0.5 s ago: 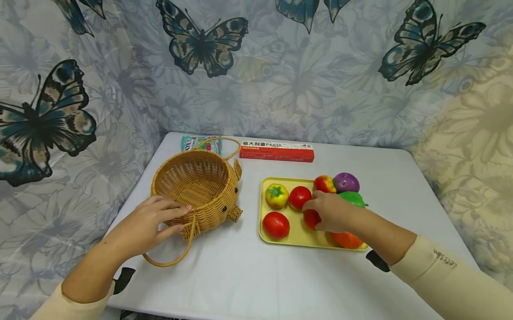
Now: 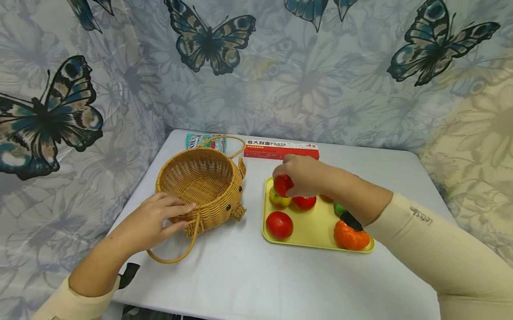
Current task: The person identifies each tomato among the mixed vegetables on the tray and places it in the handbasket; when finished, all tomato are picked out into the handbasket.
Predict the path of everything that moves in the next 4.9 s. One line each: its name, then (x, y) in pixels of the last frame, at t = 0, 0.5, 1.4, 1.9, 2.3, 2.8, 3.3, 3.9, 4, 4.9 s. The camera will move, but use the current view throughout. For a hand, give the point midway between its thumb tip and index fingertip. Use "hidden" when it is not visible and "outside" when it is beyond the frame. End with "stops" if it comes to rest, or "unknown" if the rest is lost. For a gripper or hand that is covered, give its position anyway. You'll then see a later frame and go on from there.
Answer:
red tomato with yellow patch: (284, 184) (228, 164) (209, 189) (203, 199) stops
yellow-red tomato with green stem: (279, 198) (279, 198) (279, 198) (279, 198) (279, 198) (279, 198) (279, 197) (281, 194) (281, 190) (220, 158)
right hand: (287, 189) (232, 166) (212, 190) (222, 182) (264, 177) (279, 196) (283, 202) (285, 198) (284, 194) (225, 163)

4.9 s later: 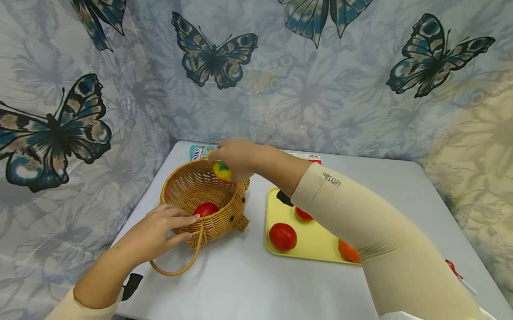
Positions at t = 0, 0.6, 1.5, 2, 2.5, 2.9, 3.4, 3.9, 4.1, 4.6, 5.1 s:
yellow-red tomato with green stem: (224, 170) (214, 196) (225, 197) stops
red tomato: (304, 212) (304, 212) (304, 212) (304, 212) (305, 209) (304, 209) (303, 197) (287, 185) (272, 178) (227, 175) (208, 197)
right hand: (228, 174) (215, 197) (244, 176) (296, 192) (304, 211) (308, 213) (306, 201) (289, 189) (275, 183) (231, 180) (211, 199)

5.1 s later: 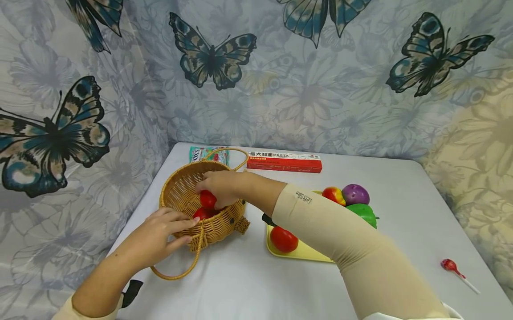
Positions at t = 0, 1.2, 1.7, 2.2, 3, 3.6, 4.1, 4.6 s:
red tomato: (208, 199) (205, 210) stops
red tomato: (284, 238) (284, 238) (284, 238) (282, 238) (281, 239) (273, 211) (247, 184) (208, 185)
right hand: (212, 201) (255, 208) (280, 231) (284, 244) (284, 247) (275, 217) (249, 189) (210, 190)

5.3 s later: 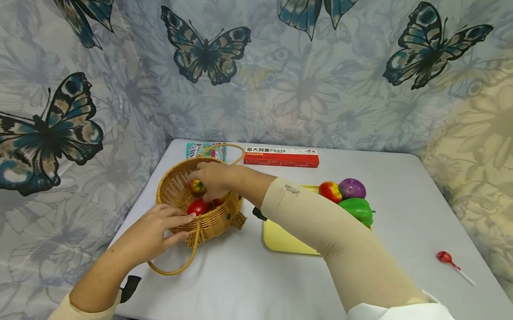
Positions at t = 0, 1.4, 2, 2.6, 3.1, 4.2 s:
red tomato: (198, 188) (182, 200) stops
red tomato with yellow top: (330, 192) (328, 194) (320, 186) (281, 170) (224, 166) (202, 185)
right hand: (201, 192) (331, 197) (323, 189) (283, 173) (227, 169) (206, 188)

